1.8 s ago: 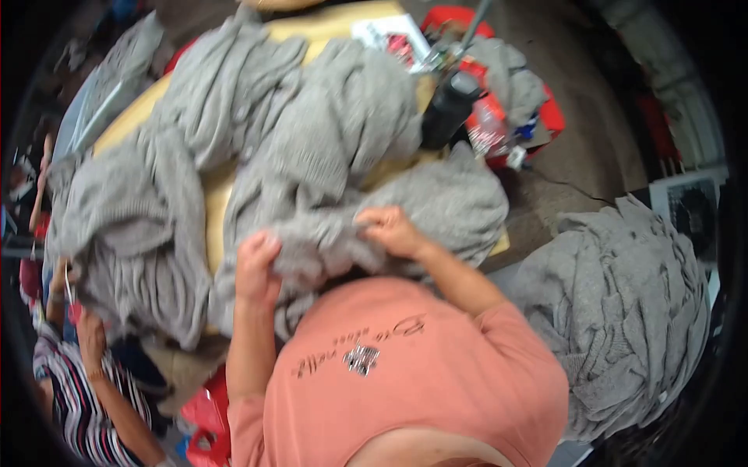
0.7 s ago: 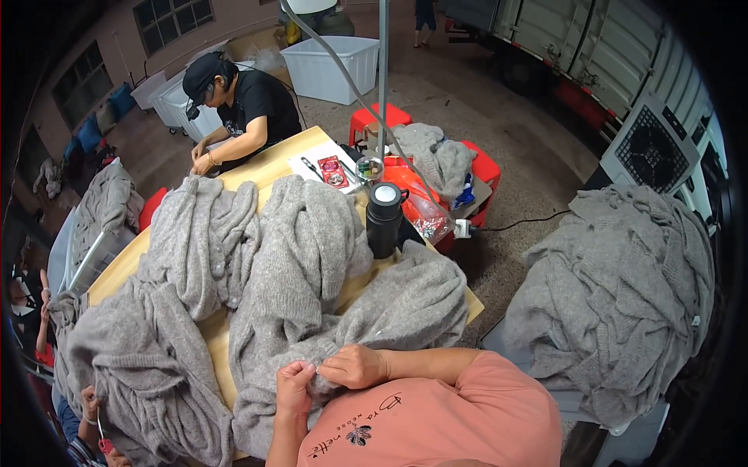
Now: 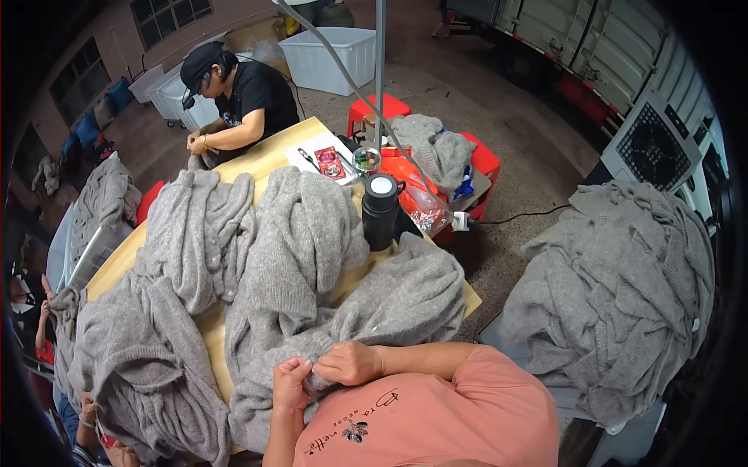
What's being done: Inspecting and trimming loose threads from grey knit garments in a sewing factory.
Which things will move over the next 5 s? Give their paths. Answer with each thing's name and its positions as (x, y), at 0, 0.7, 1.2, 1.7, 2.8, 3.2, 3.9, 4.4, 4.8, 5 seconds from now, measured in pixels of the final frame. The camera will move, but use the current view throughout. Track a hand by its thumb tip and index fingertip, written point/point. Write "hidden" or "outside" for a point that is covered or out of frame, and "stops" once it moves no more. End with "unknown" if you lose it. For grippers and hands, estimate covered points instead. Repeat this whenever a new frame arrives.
grey knit cardigan: (345, 333) (319, 354) (318, 358) (322, 364) (318, 360) (316, 363) (326, 356) (316, 367) (320, 366) (323, 367)
left hand: (309, 362)/(307, 368) (318, 365)/(317, 362) (317, 367)/(320, 362) (321, 367)/(321, 363) (300, 363)/(299, 357) (314, 358)/(314, 357) (273, 357)/(275, 355) (311, 354)/(315, 358) (311, 359)/(312, 358) (312, 362)/(311, 360)
right hand: (328, 376)/(321, 369) (338, 364)/(326, 360) (339, 365)/(328, 363) (334, 368)/(328, 366) (337, 328)/(328, 324) (325, 347)/(319, 345) (364, 330)/(354, 325) (329, 362)/(320, 361) (329, 356)/(314, 358) (332, 357)/(315, 356)

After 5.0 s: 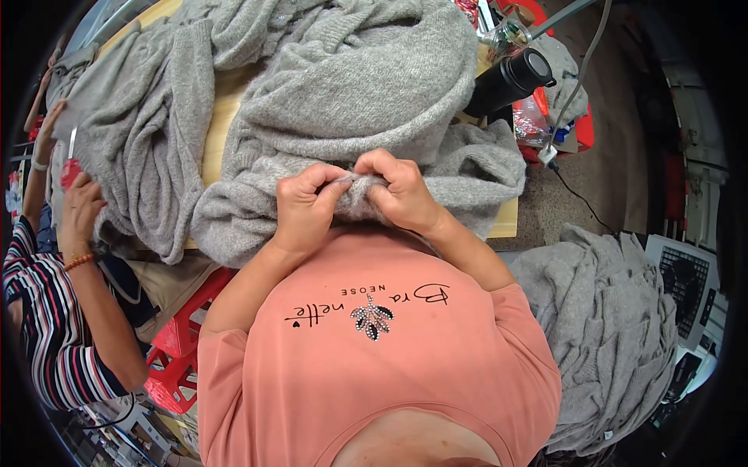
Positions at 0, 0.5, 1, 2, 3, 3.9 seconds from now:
grey knit cardigan: (356, 196) (356, 191) (361, 190) (380, 192) (351, 199) (367, 228)
left hand: (346, 183)/(348, 179) (346, 177)/(349, 174) (295, 165)/(294, 161) (348, 191)/(348, 190) (336, 195)/(338, 190) (346, 215)/(366, 208)
right hand: (373, 190)/(356, 178) (370, 176)/(364, 169) (436, 180)/(427, 169) (379, 239)/(380, 240) (362, 196)/(352, 186) (395, 290)/(380, 289)

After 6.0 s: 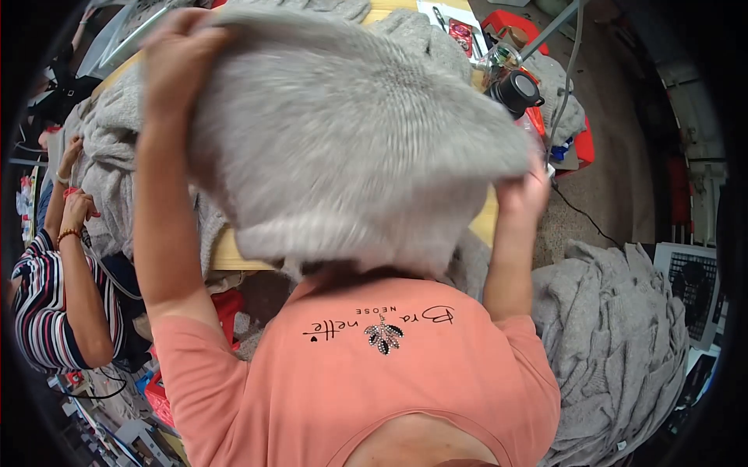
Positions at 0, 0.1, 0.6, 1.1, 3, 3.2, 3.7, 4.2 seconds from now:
grey knit cardigan: hidden hidden (369, 236) (415, 229) (343, 202) (344, 206) (424, 262) (405, 191)
left hand: (219, 28)/(216, 18) (268, 60)/(253, 46) (280, 233)/(259, 214) (268, 249)/(268, 241) (326, 216)/(338, 200) (331, 219)/(344, 203) (349, 304)/(360, 297) (403, 244)/(390, 240)
right hand: (530, 144)/(516, 130) (499, 153)/(489, 147) (426, 181)/(446, 163) (415, 206)/(416, 193) (361, 214)/(352, 204) (366, 207)/(355, 198) (590, 284)/(586, 273) (529, 179)/(523, 166)

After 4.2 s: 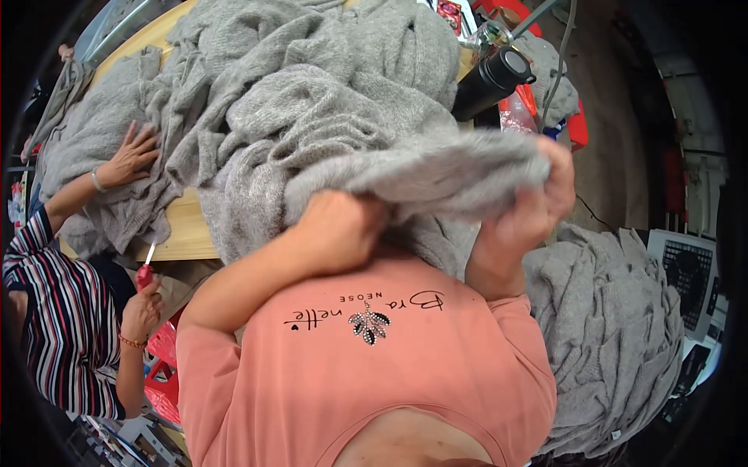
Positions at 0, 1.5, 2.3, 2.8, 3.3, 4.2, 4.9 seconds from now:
grey knit cardigan: (380, 181) (344, 164) (351, 174) (362, 174) (359, 177) (353, 171) (348, 173)
left hand: (383, 238)/(369, 234) (338, 149)/(342, 154) (342, 186)/(342, 183) (329, 178)/(332, 174) (316, 168)/(320, 163) (363, 198)/(363, 193) (348, 199)/(350, 191)
right hand: (523, 164)/(515, 148) (437, 124)/(442, 98) (359, 184)/(361, 183) (415, 178)/(429, 163) (447, 198)/(436, 172) (384, 199)/(374, 192) (379, 206)/(366, 189)

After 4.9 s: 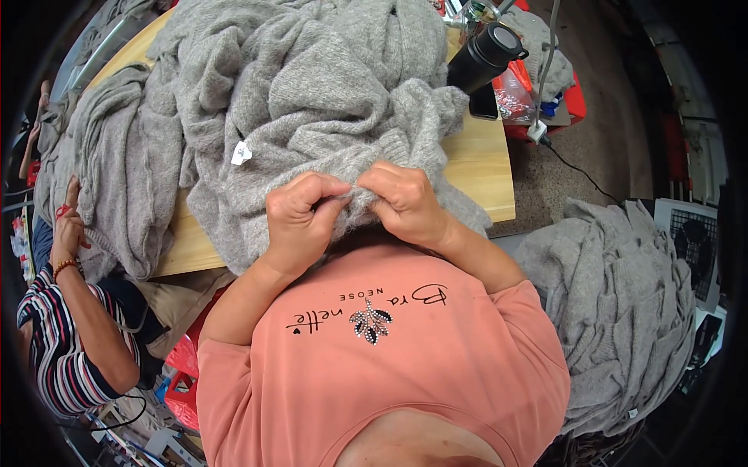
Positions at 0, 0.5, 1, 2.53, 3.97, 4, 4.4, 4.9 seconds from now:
grey knit cardigan: (341, 169) (341, 169) (340, 171) (346, 177) (354, 163) (353, 161) (343, 157) (360, 174)
left hand: (343, 196)/(344, 188) (345, 188)/(340, 187) (342, 192)/(335, 194) (365, 221)/(361, 210) (315, 157)/(319, 148) (314, 158)/(318, 149) (302, 162)/(303, 157) (364, 182)/(355, 177)
right hand: (377, 200)/(360, 184) (382, 195)/(369, 178) (381, 197)/(364, 182) (386, 221)/(384, 203) (387, 205)/(408, 184) (392, 194)/(410, 176) (418, 164)/(414, 151) (395, 260)/(383, 251)

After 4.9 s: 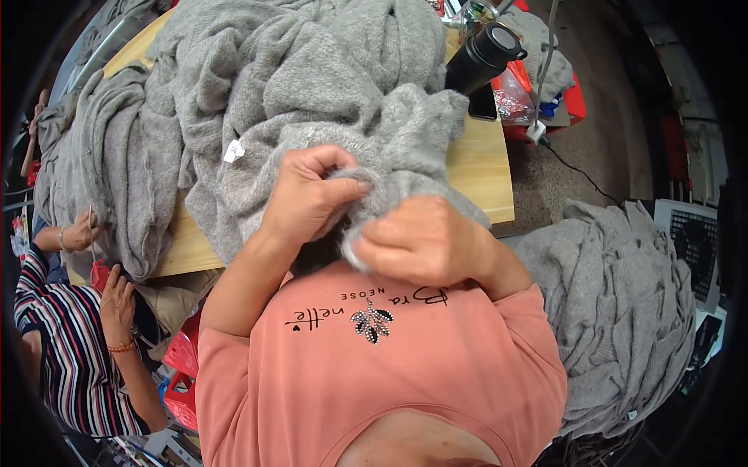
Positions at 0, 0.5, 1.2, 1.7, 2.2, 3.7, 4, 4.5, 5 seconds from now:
grey knit cardigan: (356, 175) (343, 165) (341, 166) (340, 164) (339, 166) (354, 173) (352, 166) (361, 180) (352, 175)
left hand: (361, 183)/(352, 178) (360, 183)/(360, 190) (337, 191)/(342, 181) (335, 188)/(341, 182) (334, 194)/(342, 184) (329, 149)/(334, 154) (309, 156)/(320, 157) (359, 196)/(356, 190) (360, 191)/(369, 190)
right hand: (390, 261)/(378, 252) (373, 216)/(367, 207) (370, 196)/(356, 181) (371, 194)/(361, 183) (371, 184)/(354, 169) (391, 189)/(410, 168) (406, 152)/(410, 131) (393, 238)/(381, 234) (381, 202)/(380, 196)

